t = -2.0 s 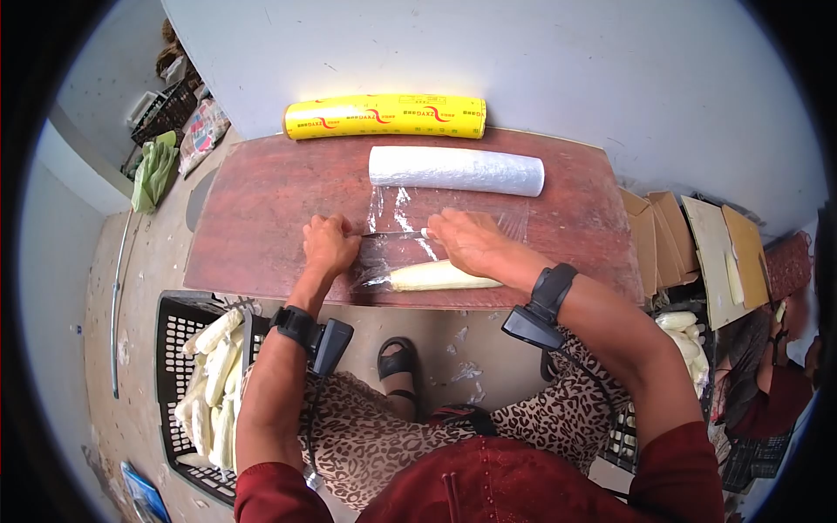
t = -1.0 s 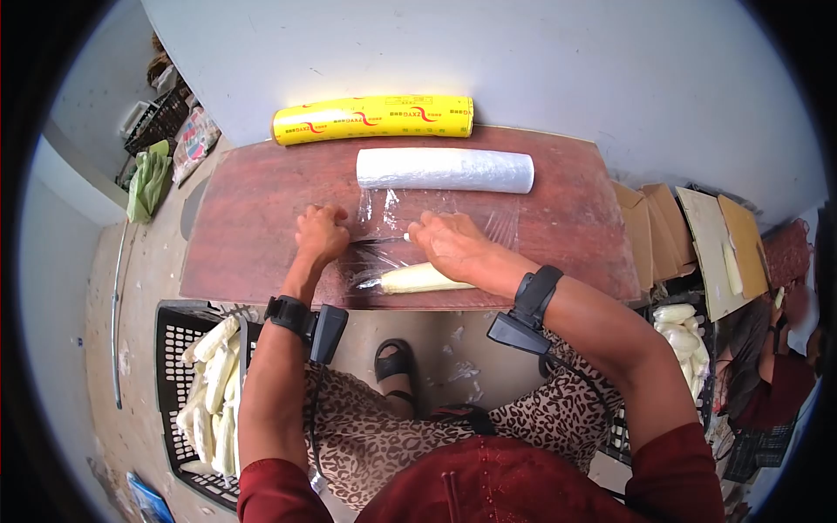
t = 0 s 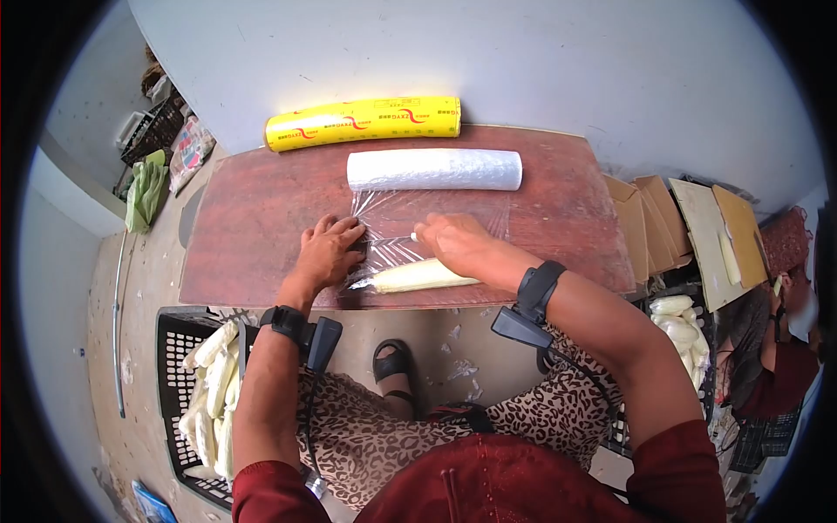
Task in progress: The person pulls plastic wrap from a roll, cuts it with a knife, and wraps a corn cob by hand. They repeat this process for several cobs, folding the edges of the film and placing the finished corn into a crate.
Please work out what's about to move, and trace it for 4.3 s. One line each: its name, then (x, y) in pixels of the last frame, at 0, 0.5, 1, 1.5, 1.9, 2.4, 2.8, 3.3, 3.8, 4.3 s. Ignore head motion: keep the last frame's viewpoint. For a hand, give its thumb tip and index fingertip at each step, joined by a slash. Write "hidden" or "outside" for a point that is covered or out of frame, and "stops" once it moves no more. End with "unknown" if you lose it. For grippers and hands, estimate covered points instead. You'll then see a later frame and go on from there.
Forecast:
pale husked corn cob: (425, 275) (425, 275) (440, 273) (438, 277) (444, 277) (444, 283) (440, 283) (438, 282) (439, 288) (439, 310)
knife with reddish handle: (411, 237) (558, 243) (576, 243) (565, 257) (565, 257) (565, 257) (565, 257) (565, 257) (565, 257) hidden
left hand: (358, 260)/(361, 229) (357, 260)/(356, 227) (415, 267)/(409, 234) (435, 300)/(447, 268) (435, 298)/(442, 267) (438, 305)/(439, 271) (435, 305)/(434, 268) (447, 302)/(441, 267) (454, 312)/(443, 273) (455, 333)/(454, 299)
right hand: (430, 239)/(429, 238) (576, 246)/(573, 245) (587, 251)/(587, 245) (513, 269)/(512, 247) (477, 297)/(472, 263) (481, 304)/(475, 272) (469, 301)/(458, 270) (463, 305)/(460, 269) (464, 295)/(459, 263) (487, 210)/(468, 178)

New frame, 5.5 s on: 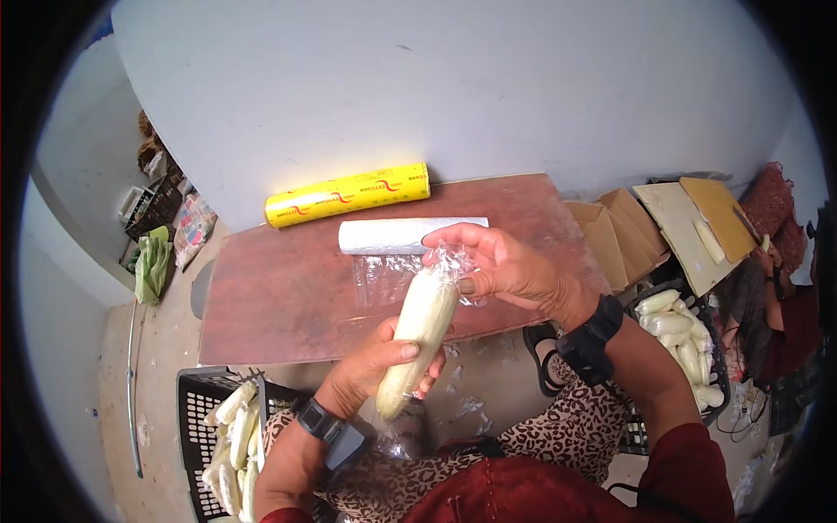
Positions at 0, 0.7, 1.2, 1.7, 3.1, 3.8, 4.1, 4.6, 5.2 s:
pale husked corn cob: (418, 340) (428, 327) (422, 330) (433, 333) (438, 335) (433, 335) (432, 331) (433, 336) (430, 343)
left hand: (414, 346)/(446, 331) (426, 324)/(455, 312) (425, 330)/(449, 313) (443, 342)/(454, 321) (451, 350)/(459, 308) (449, 349)/(454, 306) (447, 345)/(452, 304) (451, 348)/(455, 309) (442, 349)/(457, 325)
right hand: (458, 284)/(429, 247) (470, 228)/(466, 225) (463, 245)/(459, 231) (466, 273)/(470, 264) (471, 250)/(472, 251) (470, 280)/(471, 272) (483, 246)/(487, 245) (470, 276)/(463, 259) (498, 255)/(485, 228)

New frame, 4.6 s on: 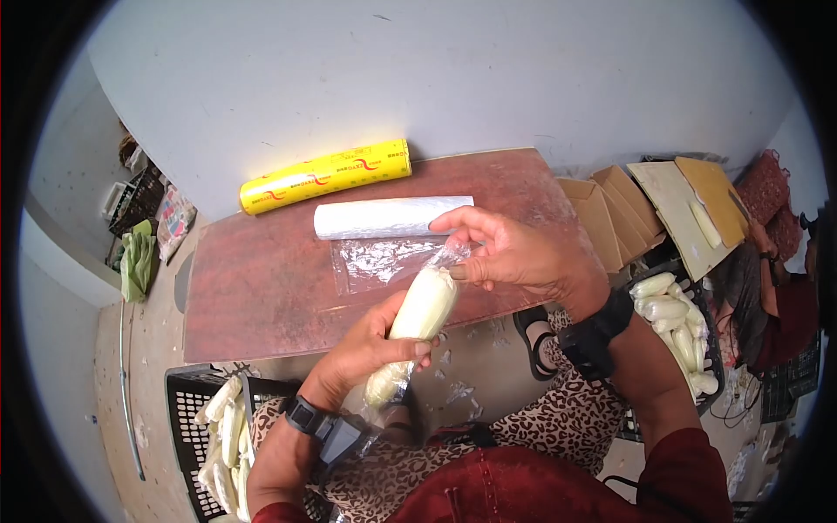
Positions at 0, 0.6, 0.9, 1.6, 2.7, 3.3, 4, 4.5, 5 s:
pale husked corn cob: (412, 335) (409, 342) (412, 342) (414, 333) (409, 334) (410, 321) (423, 287) (429, 287) (432, 309)
left hand: (432, 349)/(437, 302) (422, 351)/(440, 319) (415, 348)/(442, 320) (429, 332)/(436, 309) (398, 301)/(432, 308) (413, 305)/(430, 298) (438, 310)/(429, 268) (445, 314)/(433, 270) (453, 321)/(426, 234)
right hand: (451, 268)/(445, 248) (484, 243)/(469, 212) (462, 283)/(434, 247) (448, 260)/(447, 255) (444, 262)/(444, 262) (445, 257)/(440, 252) (464, 253)/(470, 257) (451, 236)/(452, 241) (439, 258)/(431, 255)

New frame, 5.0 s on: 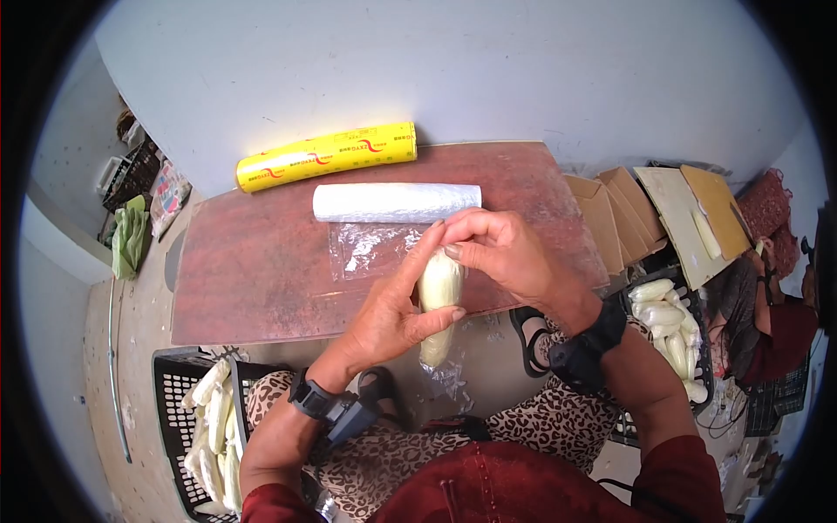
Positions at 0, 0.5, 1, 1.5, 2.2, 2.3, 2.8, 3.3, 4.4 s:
pale husked corn cob: (438, 303) (397, 261) (366, 259) (335, 247) (329, 239) (325, 239) (336, 244) (309, 235) (312, 237)
left hand: (459, 317)/(437, 224) (399, 242)/(357, 193) (344, 227)/(313, 200) (291, 217)/(294, 214) (283, 215)/(291, 214) (281, 216)/(288, 215) (292, 214)/(293, 212) (266, 213)/(270, 212) (267, 211)/(266, 208)
right hand: (448, 250)/(440, 246) (435, 264)/(440, 233) (446, 294)/(436, 264) (467, 276)/(450, 259) (463, 311)/(455, 310) (456, 295)/(449, 291) (444, 282)/(440, 278) (455, 292)/(449, 270) (430, 293)/(445, 234)

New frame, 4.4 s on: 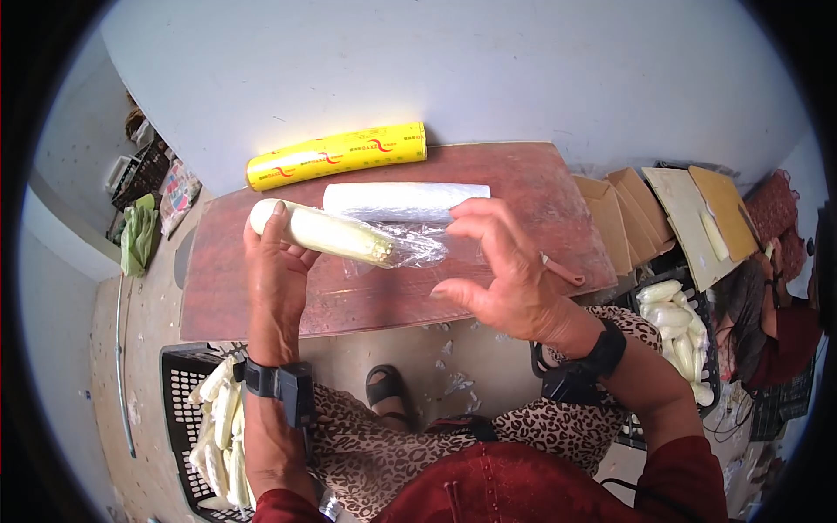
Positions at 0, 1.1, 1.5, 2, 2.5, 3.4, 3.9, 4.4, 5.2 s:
pale husked corn cob: (323, 234) (338, 236) (333, 242) (344, 232) (351, 225) (410, 206) (454, 266) (460, 293) (449, 284)
left hand: (279, 208)/(277, 205) (281, 212)/(292, 179) (234, 211)/(286, 193) (249, 209)/(282, 186) (257, 201)/(302, 177) (358, 256)/(386, 215) (389, 243)/(445, 250) (452, 297)/(481, 276) (465, 303)/(454, 273)
right hand: (440, 289)/(455, 230) (429, 287)/(418, 303) (426, 273)/(416, 296) (437, 262)/(429, 283) (440, 255)/(437, 259) (520, 170)/(511, 176) (524, 169)/(516, 175) (500, 182)/(494, 192) (486, 195)/(488, 200)

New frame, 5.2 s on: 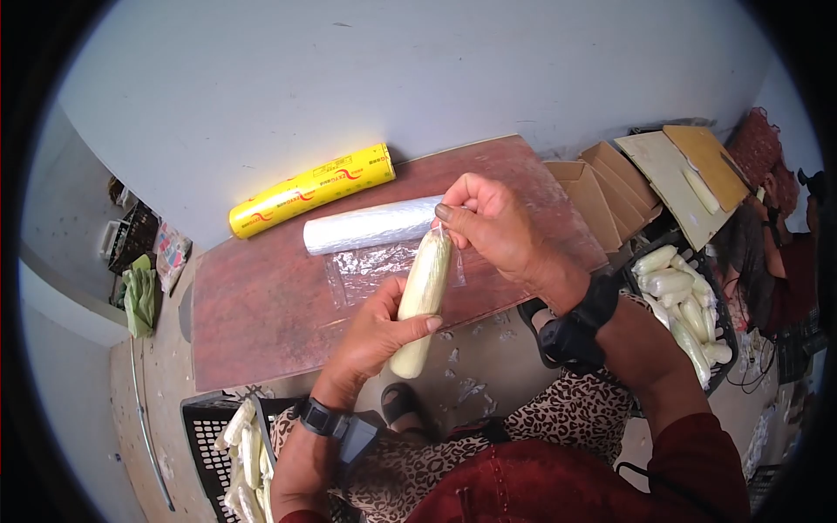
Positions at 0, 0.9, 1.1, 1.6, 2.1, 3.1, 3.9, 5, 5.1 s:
pale husked corn cob: (421, 302) (446, 312) (451, 319) (436, 319) (418, 315) (425, 320) (428, 326) (416, 328) (416, 328)
left hand: (440, 317)/(428, 289) (415, 294)/(425, 294) (427, 299)/(442, 286) (428, 305)/(444, 278) (438, 312)/(435, 281) (415, 296)/(432, 286) (435, 314)/(437, 276) (421, 295)/(438, 284) (429, 300)/(434, 279)
right hand: (439, 210)/(442, 214) (446, 205)/(446, 210) (439, 219)/(440, 223) (433, 225)/(435, 229) (430, 219)/(432, 222) (428, 225)/(436, 225) (420, 242)/(424, 239) stops

